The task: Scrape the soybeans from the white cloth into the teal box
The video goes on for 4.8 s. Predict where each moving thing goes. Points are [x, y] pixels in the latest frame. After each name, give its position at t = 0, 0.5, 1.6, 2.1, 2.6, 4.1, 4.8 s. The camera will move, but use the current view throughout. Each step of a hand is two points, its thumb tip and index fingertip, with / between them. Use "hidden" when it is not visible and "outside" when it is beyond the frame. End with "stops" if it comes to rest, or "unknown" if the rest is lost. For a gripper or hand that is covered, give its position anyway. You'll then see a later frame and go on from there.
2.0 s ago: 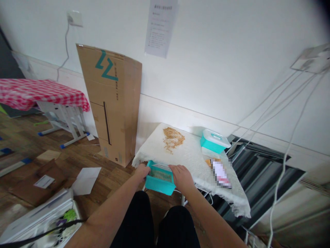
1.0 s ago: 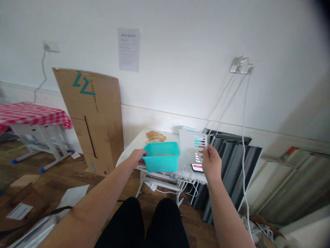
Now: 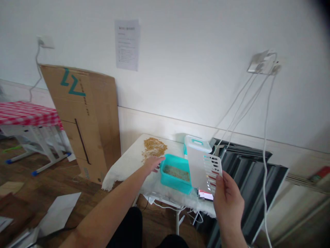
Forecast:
white slotted plastic scraper: [204, 171] [149, 149] [144, 161] [122, 152] [125, 159] [141, 169] [134, 171]
pile of soybeans: [154, 147] [154, 147] [154, 147] [154, 147] [154, 147] [149, 149] [147, 149]
left hand: [163, 159]/[162, 162] [129, 151]/[130, 155] [125, 160]/[129, 156] [116, 157]/[117, 154] [115, 156]/[118, 154] [122, 158]/[124, 158] [122, 157]/[124, 158]
right hand: [219, 177]/[219, 171] [158, 151]/[159, 147] [152, 162]/[153, 159] [130, 146]/[129, 145] [131, 154]/[128, 154] [149, 164]/[143, 166] [142, 164]/[138, 168]

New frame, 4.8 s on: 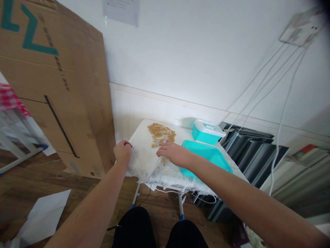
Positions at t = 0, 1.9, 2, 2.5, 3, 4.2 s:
white slotted plastic scraper: [154, 164] [159, 147] [161, 149] [160, 149] [146, 162] [167, 155]
right hand: [163, 154]/[158, 159] [167, 140]/[163, 143] [169, 141]/[165, 145] [170, 140]/[164, 144] [154, 152]/[148, 157] [173, 148]/[169, 155]

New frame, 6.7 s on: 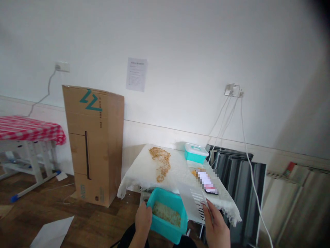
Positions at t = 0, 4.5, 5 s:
open teal plastic box: [167, 214] [161, 202] [161, 202]
white slotted plastic scraper: [195, 204] [171, 174] [170, 172]
left hand: [146, 207]/[149, 208] [147, 200]/[148, 200] [147, 200]/[148, 199]
right hand: [204, 208]/[203, 202] [172, 168]/[173, 170] [171, 165]/[173, 168]

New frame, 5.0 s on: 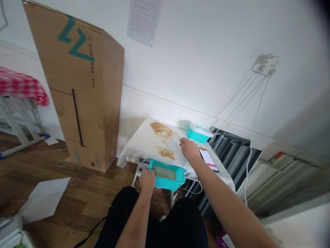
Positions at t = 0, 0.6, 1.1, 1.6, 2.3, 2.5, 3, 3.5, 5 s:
white slotted plastic scraper: [177, 147] [175, 152] [179, 160] [167, 141] [161, 153] [162, 155] [164, 156] [165, 158] [184, 151]
right hand: [180, 140]/[180, 143] [179, 145]/[178, 147] [182, 149]/[182, 153] [170, 137]/[168, 136] [169, 151]/[163, 148] [170, 153]/[165, 151] [172, 154]/[166, 152] [173, 157]/[167, 154] [188, 146]/[187, 147]

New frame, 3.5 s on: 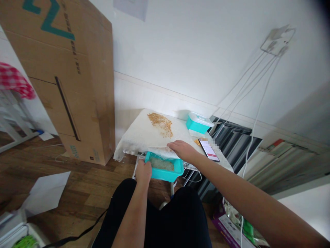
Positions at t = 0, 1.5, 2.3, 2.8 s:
white slotted plastic scraper: [163, 151] [183, 143] [178, 148] [162, 144]
right hand: [171, 149]/[165, 147] [188, 137]/[186, 138] [181, 142]/[181, 144] [171, 142]/[167, 139]

